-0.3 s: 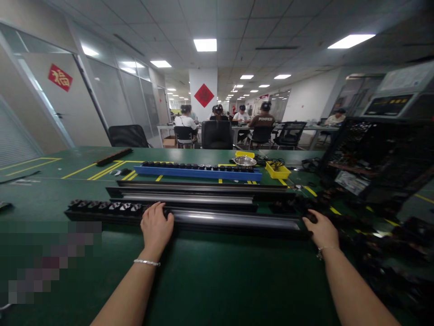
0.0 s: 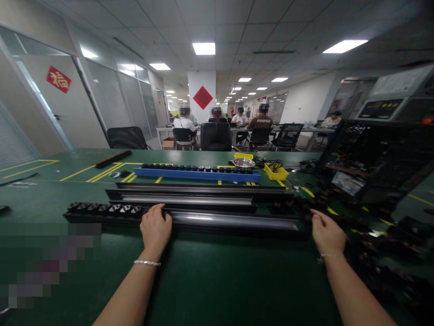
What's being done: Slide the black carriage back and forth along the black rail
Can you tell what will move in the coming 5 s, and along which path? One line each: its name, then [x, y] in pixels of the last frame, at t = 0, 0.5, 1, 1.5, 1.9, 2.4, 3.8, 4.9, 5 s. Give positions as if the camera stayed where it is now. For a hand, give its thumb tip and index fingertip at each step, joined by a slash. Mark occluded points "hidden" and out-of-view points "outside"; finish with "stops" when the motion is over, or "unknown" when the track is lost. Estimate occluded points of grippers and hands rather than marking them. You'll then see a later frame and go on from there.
black socket module: [165, 212] [164, 212] [164, 213] [164, 212] [163, 213] [171, 213] [177, 213] [182, 214] [184, 214]
left hand: [166, 213]/[164, 204] [164, 213]/[159, 205] [164, 213]/[159, 206] [164, 212]/[160, 205] [165, 213]/[161, 206] [173, 213]/[168, 206] [180, 214]/[175, 207] [188, 216]/[181, 206] [189, 216]/[183, 207]
right hand: [314, 216]/[309, 212] [289, 223]/[285, 215] [286, 224]/[286, 215] stops

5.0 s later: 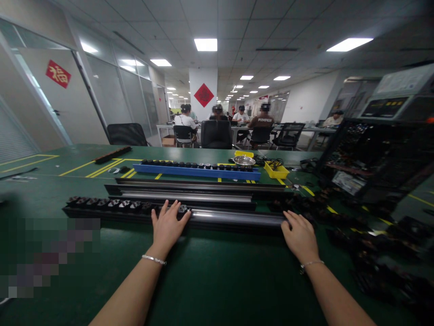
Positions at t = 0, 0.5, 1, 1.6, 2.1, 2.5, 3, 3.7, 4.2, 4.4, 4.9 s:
black socket module: [183, 210] [186, 211] [189, 211] [191, 211] [195, 210] [198, 211] [200, 211] stops
left hand: [188, 213]/[182, 203] [191, 214]/[184, 204] [194, 215]/[186, 204] [194, 217]/[187, 204] [196, 218]/[192, 205] [196, 219]/[194, 206] [196, 219]/[197, 207] unknown

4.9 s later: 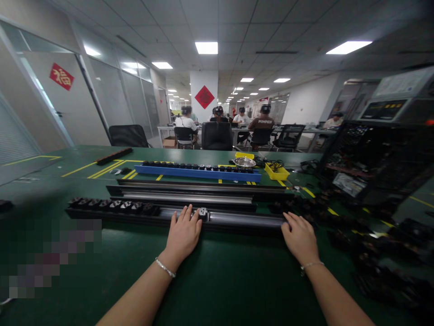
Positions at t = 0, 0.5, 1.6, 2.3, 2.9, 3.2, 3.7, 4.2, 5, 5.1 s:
black socket module: [203, 214] [207, 214] [210, 214] [212, 214] [219, 215] [219, 215] [223, 215] [226, 216] [231, 216] [231, 216]
left hand: [200, 222]/[200, 210] [203, 224]/[204, 212] [208, 229]/[207, 214] [209, 232]/[209, 214] [211, 235]/[213, 215] [210, 235]/[213, 215] [207, 234]/[213, 216] stops
right hand: [285, 222]/[284, 214] [286, 222]/[284, 214] [285, 222]/[284, 214] [272, 223]/[269, 212] [233, 234]/[223, 222] [233, 234]/[223, 222] [236, 234]/[226, 223] [239, 232]/[230, 224] [242, 233]/[234, 223] [243, 233]/[233, 223]

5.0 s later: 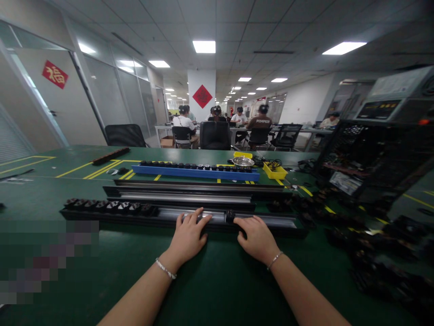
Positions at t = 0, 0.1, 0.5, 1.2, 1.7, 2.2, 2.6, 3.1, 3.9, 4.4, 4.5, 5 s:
black socket module: [230, 216] [230, 215] [230, 216] [237, 217] [240, 216] [243, 218] [247, 218] [248, 218] [252, 218] [256, 217] [257, 217] [261, 218]
right hand: [242, 233]/[233, 223] [242, 233]/[233, 222] [241, 232]/[233, 223] [245, 226]/[241, 225] [239, 221]/[235, 211] [243, 220]/[239, 212] [247, 219]/[244, 213] [246, 218]/[244, 213] [251, 217]/[250, 211] [253, 217]/[252, 212] [255, 217]/[254, 212] [260, 218]/[259, 212]

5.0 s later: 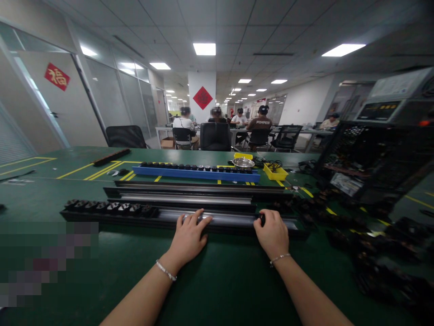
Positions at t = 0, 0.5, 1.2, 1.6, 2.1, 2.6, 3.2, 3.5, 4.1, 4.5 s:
black socket module: [262, 219] [266, 219] [269, 218] [275, 217] [277, 217] [283, 219] [287, 218] [289, 219] [298, 219] [301, 219]
right hand: [260, 219]/[260, 214] [264, 219]/[265, 214] [266, 216]/[267, 215] [275, 219]/[273, 213] [276, 220]/[276, 211] [277, 218]/[283, 213] [282, 218]/[285, 213] [281, 218]/[290, 213] [290, 219]/[295, 214] [293, 220]/[297, 215]

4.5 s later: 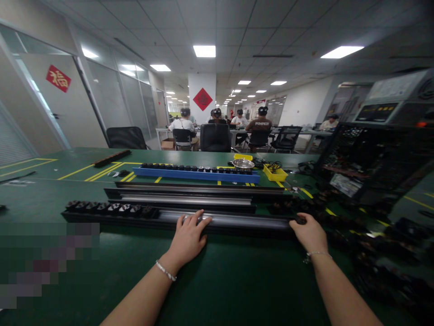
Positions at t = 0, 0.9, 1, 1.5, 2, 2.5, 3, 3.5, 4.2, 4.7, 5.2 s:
black socket module: [300, 220] [312, 222] [316, 224] [317, 227] hidden hidden hidden hidden hidden hidden hidden
black socket module: [154, 213] [154, 213] [154, 213] [154, 213] [159, 212] [164, 212] [163, 212] [162, 211] [163, 212] [167, 212] [169, 213]
left hand: [203, 235]/[211, 219] [202, 235]/[211, 219] [202, 235]/[211, 219] [190, 215]/[189, 208] [166, 213]/[158, 205] [167, 213]/[163, 205] [165, 213]/[154, 203] [163, 212]/[157, 204] [166, 212]/[160, 204] [170, 213]/[165, 204] [171, 214]/[165, 206]
right hand: [292, 220]/[297, 215] [306, 223]/[309, 219] [309, 225]/[311, 220] [311, 229]/[311, 224] [305, 221]/[298, 213] [281, 219]/[275, 215] stops

